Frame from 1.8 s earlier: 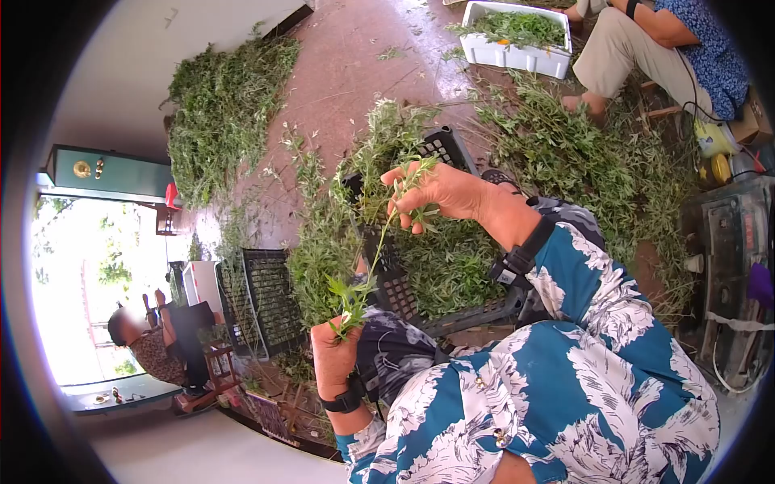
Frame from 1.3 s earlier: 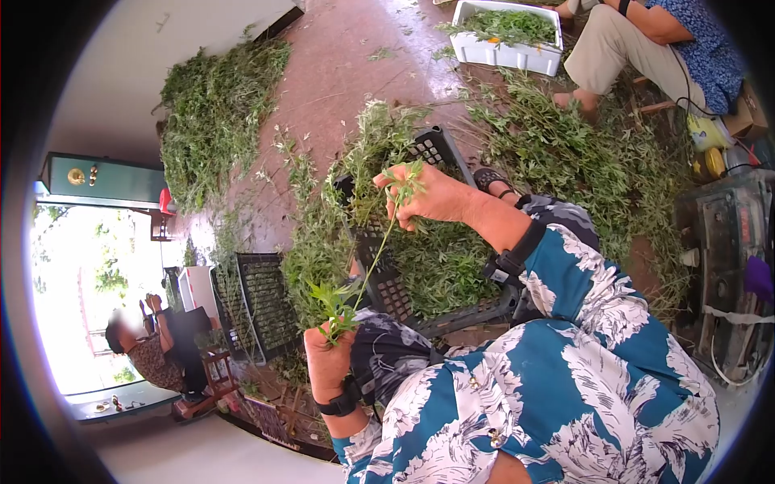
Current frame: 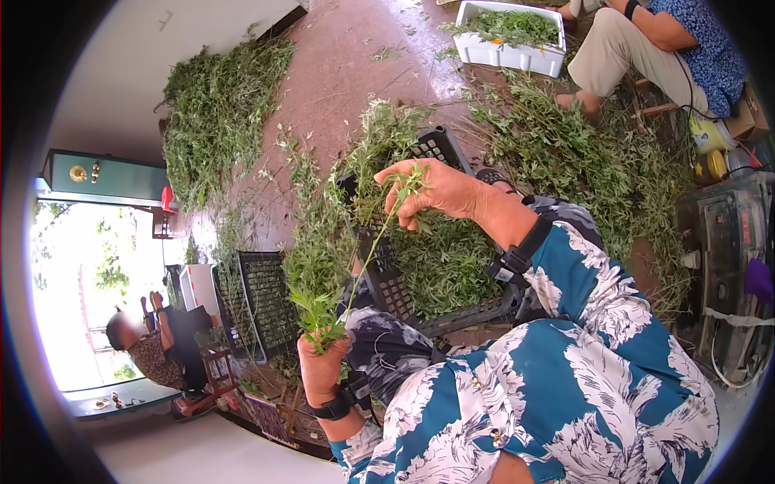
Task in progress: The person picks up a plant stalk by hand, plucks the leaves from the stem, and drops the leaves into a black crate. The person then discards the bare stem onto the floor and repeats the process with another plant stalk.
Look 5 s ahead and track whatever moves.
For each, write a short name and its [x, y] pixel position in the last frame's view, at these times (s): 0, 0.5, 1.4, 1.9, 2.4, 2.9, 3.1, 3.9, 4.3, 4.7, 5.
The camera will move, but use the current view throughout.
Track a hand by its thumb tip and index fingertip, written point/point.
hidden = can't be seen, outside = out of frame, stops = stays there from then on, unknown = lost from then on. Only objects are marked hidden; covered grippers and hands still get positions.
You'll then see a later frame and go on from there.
thin leafy plant stalk: [361, 273] [362, 274] [362, 278] [329, 284] [378, 266] [370, 267] [353, 252] [342, 267] [328, 262] [321, 278] [302, 271]
left hand: [348, 334]/[345, 337] [348, 336]/[345, 338] [343, 340]/[343, 346] [327, 334]/[327, 337] [377, 283]/[380, 276] [349, 280]/[354, 269] [348, 282]/[354, 276] [348, 285]/[352, 279] [341, 284]/[345, 281] [335, 282]/[338, 276] [311, 271]/[316, 262]
right hand: [403, 211]/[381, 182] [402, 204]/[385, 174] [400, 204]/[382, 174] [418, 208]/[390, 189] [384, 208]/[371, 214] [398, 183]/[385, 178] [409, 174]/[399, 159] [413, 206]/[403, 202] [517, 129]/[507, 109] [627, 304]/[627, 296] [551, 189]/[539, 155]

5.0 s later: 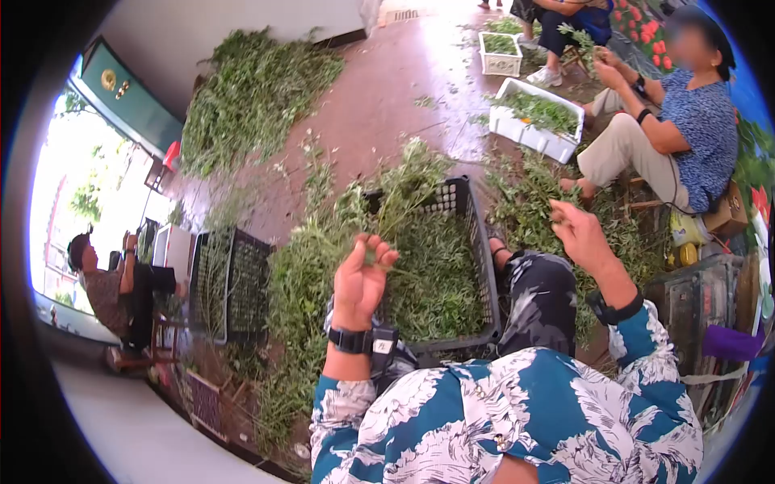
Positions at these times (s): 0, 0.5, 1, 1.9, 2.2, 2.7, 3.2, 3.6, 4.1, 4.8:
thin leafy plant stalk: [349, 240] [355, 238] [369, 243] [363, 240] [351, 244] [299, 261] [363, 250] [371, 249] [373, 243] [399, 218]
left hand: [358, 242]/[365, 236] [346, 230]/[362, 220] [387, 246]/[389, 232] [400, 241]/[393, 233] [377, 237]/[372, 232] [328, 246]/[326, 244] [388, 252]/[384, 248] [402, 250]/[395, 246] [412, 248]/[404, 242] [392, 272]/[390, 267]
right hand: [559, 227]/[556, 202] [417, 268]/[410, 266] [429, 255]/[420, 265] [424, 260]/[421, 272] [424, 267]/[421, 280] [430, 275]/[425, 284] [504, 177]/[501, 167] [501, 168]/[492, 163] [437, 262]/[429, 265] [459, 221]/[453, 224]

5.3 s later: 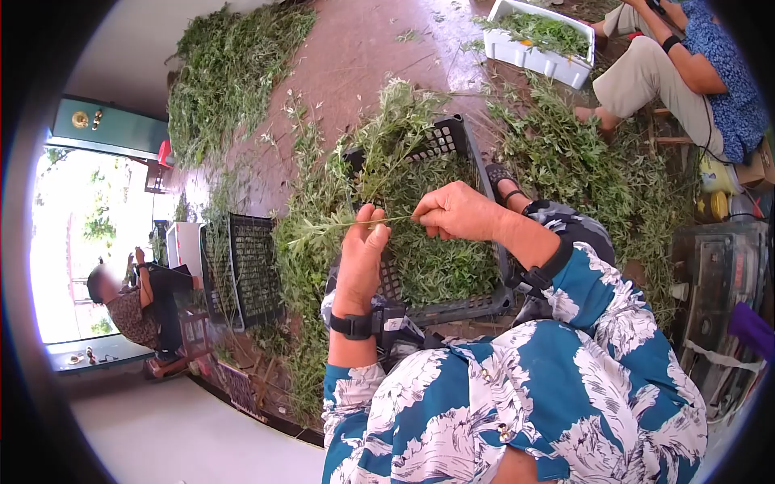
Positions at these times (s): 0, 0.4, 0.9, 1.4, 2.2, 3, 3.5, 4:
thin leafy plant stalk: [346, 225] [356, 232] [339, 206] [337, 223] [349, 225] [370, 207] [355, 225] [373, 212]
left hand: [382, 224]/[367, 206] [371, 232]/[370, 232] [370, 233]/[321, 207] [371, 226]/[356, 219] [363, 224]/[369, 237] [419, 258]/[408, 232] [386, 236]/[397, 234] [413, 251]/[427, 253]
right hand: [426, 219]/[419, 222] [432, 208]/[427, 210] [428, 221]/[419, 226] [427, 229]/[421, 234] [430, 218]/[424, 224] [423, 219]/[414, 220] [418, 241]/[410, 229] [393, 228]/[376, 209]

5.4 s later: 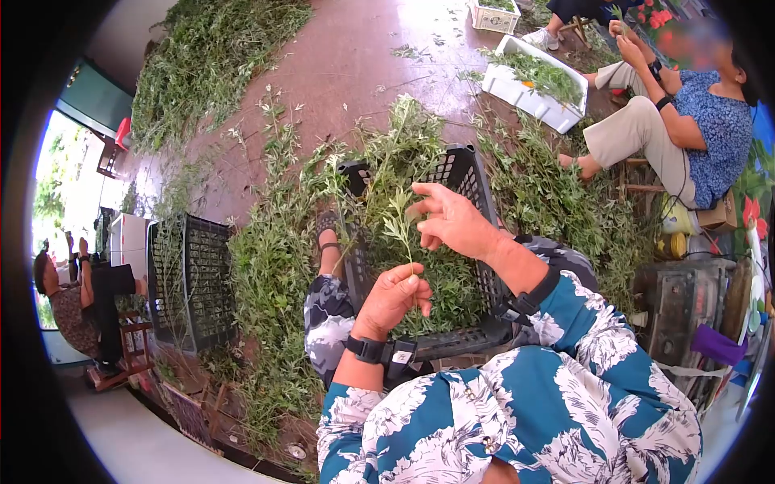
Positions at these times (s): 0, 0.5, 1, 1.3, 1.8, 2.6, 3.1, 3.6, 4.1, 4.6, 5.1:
thin leafy plant stalk: [402, 230] [410, 229] [400, 233] [413, 231] [413, 229] [420, 230] [420, 230] [421, 240] [400, 254] [417, 254] [529, 114]
left hand: [413, 277]/[424, 268] [418, 281]/[430, 274] [412, 281]/[420, 278] [417, 275]/[422, 275] [419, 274]/[423, 275] [413, 278]/[418, 287] [414, 280]/[420, 286] [416, 278]/[420, 288] [400, 270]/[410, 275] [405, 262]/[424, 270] [378, 254]/[400, 256]
right hand: [426, 226]/[414, 191] [423, 233]/[410, 195] [432, 227]/[416, 197] [422, 240]/[408, 210] [422, 236]/[415, 210] [434, 229]/[415, 190] [428, 229]/[414, 185] [437, 227]/[415, 188] [447, 234]/[419, 205] [423, 236]/[408, 209] [540, 104]/[545, 84]

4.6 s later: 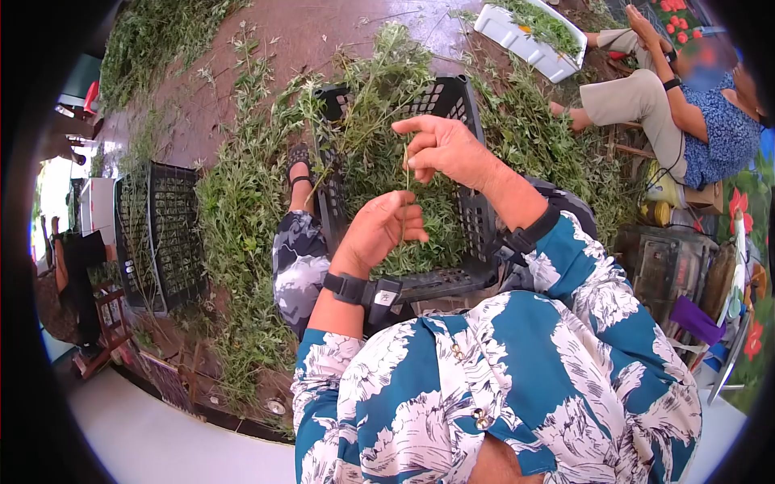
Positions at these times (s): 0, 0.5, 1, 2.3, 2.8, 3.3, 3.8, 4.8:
thin leafy plant stalk: [407, 181] [546, 44] hidden hidden hidden hidden hidden hidden
branched leafy plant stalk: [383, 80] [383, 80] [383, 80] [383, 80] [383, 80] [383, 80] [383, 80] [380, 107]
left hand: [393, 190]/[413, 200] [360, 181]/[385, 185] [242, 249]/[261, 227] [277, 219]/[273, 205] [316, 212]/[308, 204] [315, 204]/[312, 200] [321, 209]/[316, 209] [313, 212]/[317, 213]
right hand: [415, 161]/[398, 130] [560, 35]/[565, 19] [514, 102]/[507, 77] [379, 193]/[376, 180] [386, 206]/[376, 190] [391, 208]/[380, 191] [391, 187]/[383, 172] [381, 153]/[378, 160]

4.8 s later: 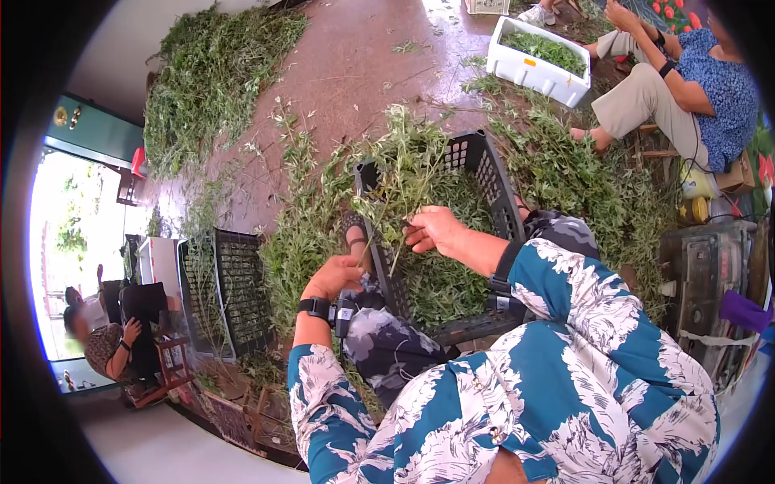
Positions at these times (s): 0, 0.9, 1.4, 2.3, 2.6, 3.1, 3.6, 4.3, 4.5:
branched leafy plant stalk: [407, 175] [448, 160] [430, 151] [411, 154] [404, 149] [409, 150] [396, 148] [416, 154] [425, 154]
left hand: [362, 271]/[366, 271] [352, 265]/[352, 269] [368, 249]/[353, 239] [448, 250]/[446, 255] [446, 251]/[443, 254] [451, 248]/[450, 250] [439, 256]/[437, 258] [449, 263]/[444, 270] [450, 266]/[446, 269]
right hand: [410, 218]/[409, 224] [483, 171]/[475, 174] [473, 167]/[461, 168] [466, 176]/[458, 189] [458, 218]/[447, 210] [463, 219]/[446, 201] [476, 182]/[461, 164] [478, 181]/[469, 158] [491, 178]/[480, 165]

